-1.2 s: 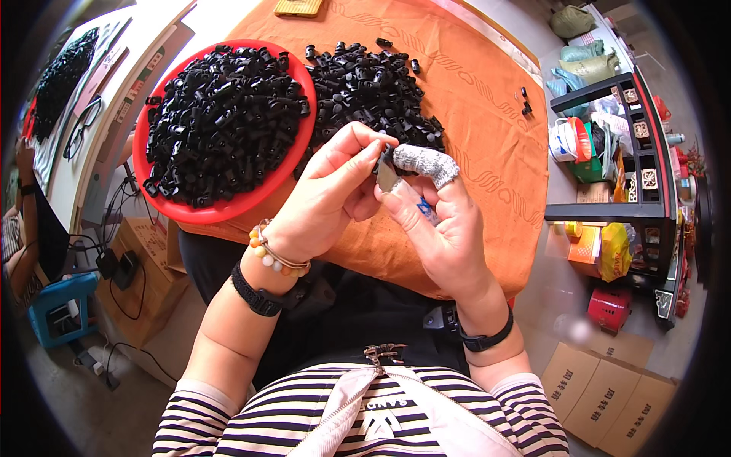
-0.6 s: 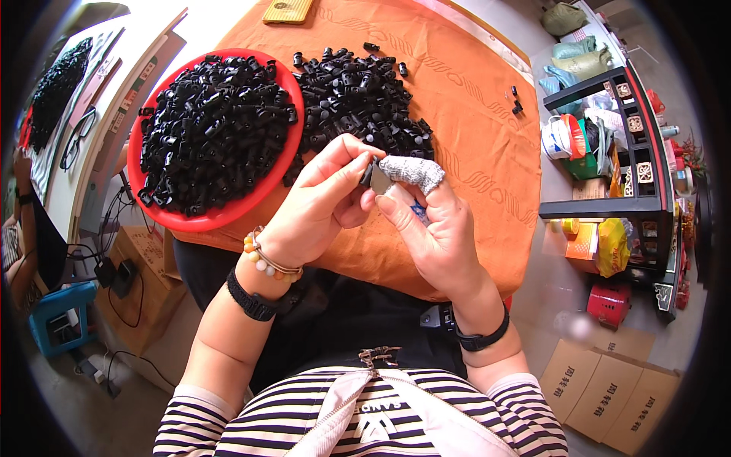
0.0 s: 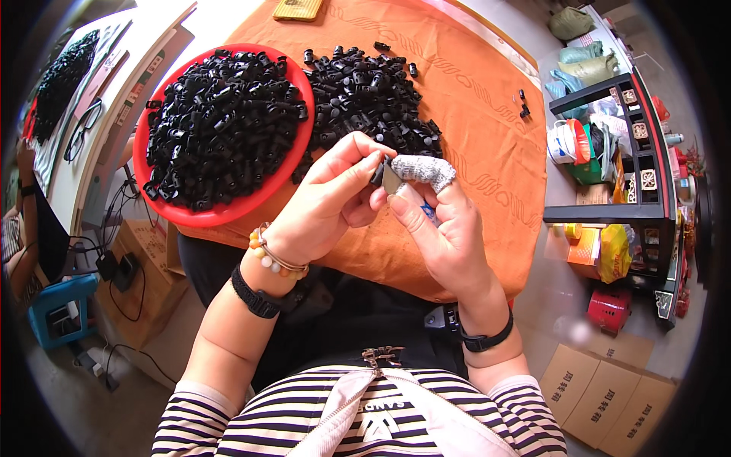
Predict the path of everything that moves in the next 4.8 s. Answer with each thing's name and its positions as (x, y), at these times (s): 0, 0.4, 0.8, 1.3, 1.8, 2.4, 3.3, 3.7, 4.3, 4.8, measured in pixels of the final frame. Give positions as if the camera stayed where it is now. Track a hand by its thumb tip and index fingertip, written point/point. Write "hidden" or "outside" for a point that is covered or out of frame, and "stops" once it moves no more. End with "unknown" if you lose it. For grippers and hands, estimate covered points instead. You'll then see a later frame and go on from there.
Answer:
small blue-handled knife: (403, 191) (400, 196) (397, 194) (406, 189) (426, 159) (433, 181) (437, 170) (417, 154) (442, 168) (431, 189)
small black plastic part: (380, 169) (382, 168) (379, 168) (379, 171) (383, 171) (188, 101) hidden hidden hidden hidden
small black plastic part: hidden hidden hidden hidden hidden hidden hidden (401, 159) (392, 165) (374, 166)
left hand: (370, 152)/(388, 156) (374, 155)/(391, 157) (369, 155)/(387, 157) (369, 161)/(386, 159) (373, 162)/(390, 158) (181, 114)/(185, 93) (342, 138)/(351, 128) (338, 139)/(347, 131) (374, 162)/(376, 144) (362, 147)/(384, 151)
right hand: (396, 201)/(403, 164) (393, 207)/(400, 167) (391, 204)/(395, 166) (399, 201)/(398, 168) (400, 150)/(417, 116) (415, 180)/(421, 151) (414, 179)/(431, 140) (395, 163)/(414, 124) (406, 171)/(429, 125) (397, 188)/(420, 136)

